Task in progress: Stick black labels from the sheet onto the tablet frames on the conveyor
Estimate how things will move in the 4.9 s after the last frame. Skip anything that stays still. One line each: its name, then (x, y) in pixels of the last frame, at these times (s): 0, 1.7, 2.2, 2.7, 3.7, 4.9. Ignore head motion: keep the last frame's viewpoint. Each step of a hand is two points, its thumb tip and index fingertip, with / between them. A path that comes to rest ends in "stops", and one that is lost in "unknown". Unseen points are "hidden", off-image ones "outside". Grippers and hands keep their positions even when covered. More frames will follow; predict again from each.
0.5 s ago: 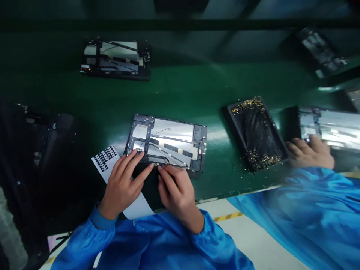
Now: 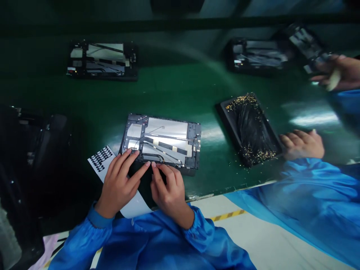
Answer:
black tablet frame with silver panel: (102, 60) (102, 60) outside (160, 139) (159, 135) (159, 135)
white sheet of black labels: (116, 182) (116, 182) (116, 182) (116, 182) (125, 197) (129, 188)
left hand: (135, 172)/(149, 163) (125, 189)/(112, 165) (126, 184)/(116, 161) (126, 194)/(115, 171) (128, 202)/(123, 175) (149, 179)/(146, 156)
right hand: (156, 177)/(151, 160) (96, 46)/(104, 50) (47, 29)/(65, 39) (176, 135)/(183, 129) (135, 175)/(128, 179) (157, 157)/(149, 158)

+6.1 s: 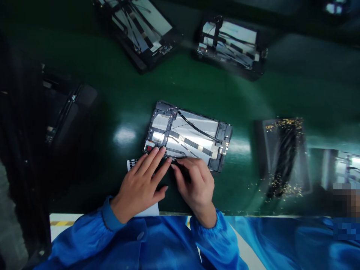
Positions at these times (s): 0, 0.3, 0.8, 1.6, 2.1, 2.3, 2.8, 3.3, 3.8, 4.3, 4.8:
white sheet of black labels: (142, 187) (142, 187) (142, 187) (143, 191) (145, 188) (148, 188) (154, 187) stops
left hand: (163, 181)/(171, 158) (163, 181)/(171, 157) (154, 188)/(157, 166) (138, 186)/(140, 166) (140, 187)/(141, 164) (146, 188)/(155, 172) (184, 185)/(196, 178) (181, 180)/(203, 166) stops
right hand: (177, 165)/(175, 163) (178, 162)/(173, 163) (177, 165)/(177, 165) (135, 185)/(129, 184) (142, 186)/(139, 188) (194, 176)/(188, 180) (210, 170)/(203, 170) (209, 169)/(203, 169) (210, 173)/(210, 172) (209, 170)/(208, 171) (209, 170)/(208, 172)

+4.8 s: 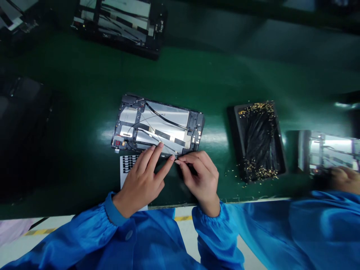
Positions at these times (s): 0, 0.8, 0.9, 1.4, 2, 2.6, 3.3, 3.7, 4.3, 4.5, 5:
black tablet frame with silver panel: (159, 127) (159, 127) (159, 127) (159, 127) (159, 127) (157, 93) (108, 0) stops
black tablet frame with silver panel: (119, 21) (119, 21) (119, 21) (119, 21) (119, 21) (119, 21) (50, 18) (15, 10) (125, 107) (148, 138) (154, 136)
white sheet of black labels: (133, 183) (133, 183) (133, 183) (133, 183) (133, 183) (133, 183) (133, 183) (133, 183) (133, 183) (133, 183) (133, 191)
left hand: (157, 173)/(174, 155) (157, 173)/(173, 156) (157, 173)/(174, 155) (157, 173)/(173, 155) (154, 173)/(162, 154) (130, 165)/(111, 145) (124, 167)/(110, 145) (127, 171)/(115, 148) (123, 193)/(119, 166) (124, 196)/(123, 176) (130, 201)/(127, 175)
right hand: (179, 159)/(177, 161) (181, 160)/(176, 161) (182, 161)/(175, 161) (181, 162)/(174, 162) (199, 156)/(196, 150) (187, 78)/(189, 87) outside outside (151, 108)/(168, 104) (170, 149)/(179, 136) (134, 185)/(127, 188)

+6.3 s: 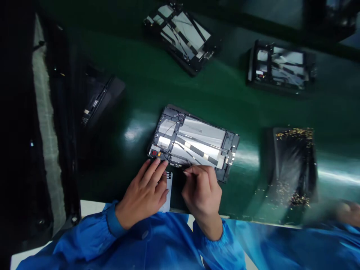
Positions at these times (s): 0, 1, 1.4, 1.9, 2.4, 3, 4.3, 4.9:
left hand: (166, 186)/(167, 175) (165, 184)/(174, 166) (165, 183)/(176, 166) (166, 183)/(173, 166) (166, 183)/(176, 167) (165, 183)/(175, 166) (166, 184)/(172, 164) (168, 184)/(171, 168)
right hand: (191, 171)/(182, 173) (183, 169)/(176, 166) (186, 173)/(183, 169) (186, 169)/(180, 169) (186, 168)/(181, 168) (185, 168)/(180, 168) (179, 166)/(176, 168) (172, 181)/(167, 182)

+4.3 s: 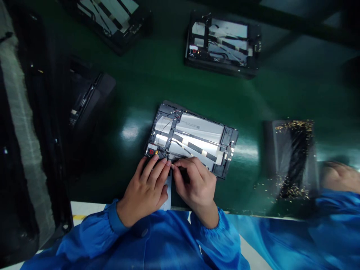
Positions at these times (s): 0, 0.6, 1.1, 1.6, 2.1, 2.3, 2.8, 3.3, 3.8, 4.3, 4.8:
left hand: (164, 182)/(169, 163) (166, 183)/(168, 166) (166, 189)/(171, 169) (170, 189)/(176, 171) (179, 192)/(198, 178) (186, 192)/(198, 175) (191, 191)/(200, 172) (192, 190)/(204, 172) (192, 189)/(208, 171) stops
right hand: (176, 165)/(174, 167) (169, 180)/(165, 181) (167, 183)/(162, 187) (200, 184)/(195, 190) (214, 177)/(208, 179) (215, 176)/(208, 178) (215, 176)/(208, 178) (214, 176)/(207, 177) (218, 180)/(219, 179) (216, 177)/(214, 179) (217, 180)/(214, 176)

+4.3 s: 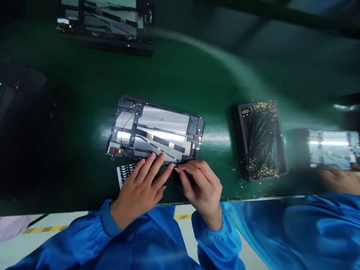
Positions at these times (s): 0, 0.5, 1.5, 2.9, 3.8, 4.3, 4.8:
black tablet frame with silver panel: (156, 133) (156, 133) (156, 133) (145, 147) outside stops
black tablet frame with silver panel: (106, 19) (106, 19) (106, 19) (106, 19) (106, 19) outside hidden
left hand: (163, 183)/(173, 164) (163, 183)/(174, 163) (163, 183)/(173, 163) (157, 178)/(148, 154) unknown
right hand: (181, 168)/(177, 170) (184, 171)/(176, 167) (187, 175)/(182, 165) (180, 137)/(184, 137) (137, 58)/(144, 62) outside outside

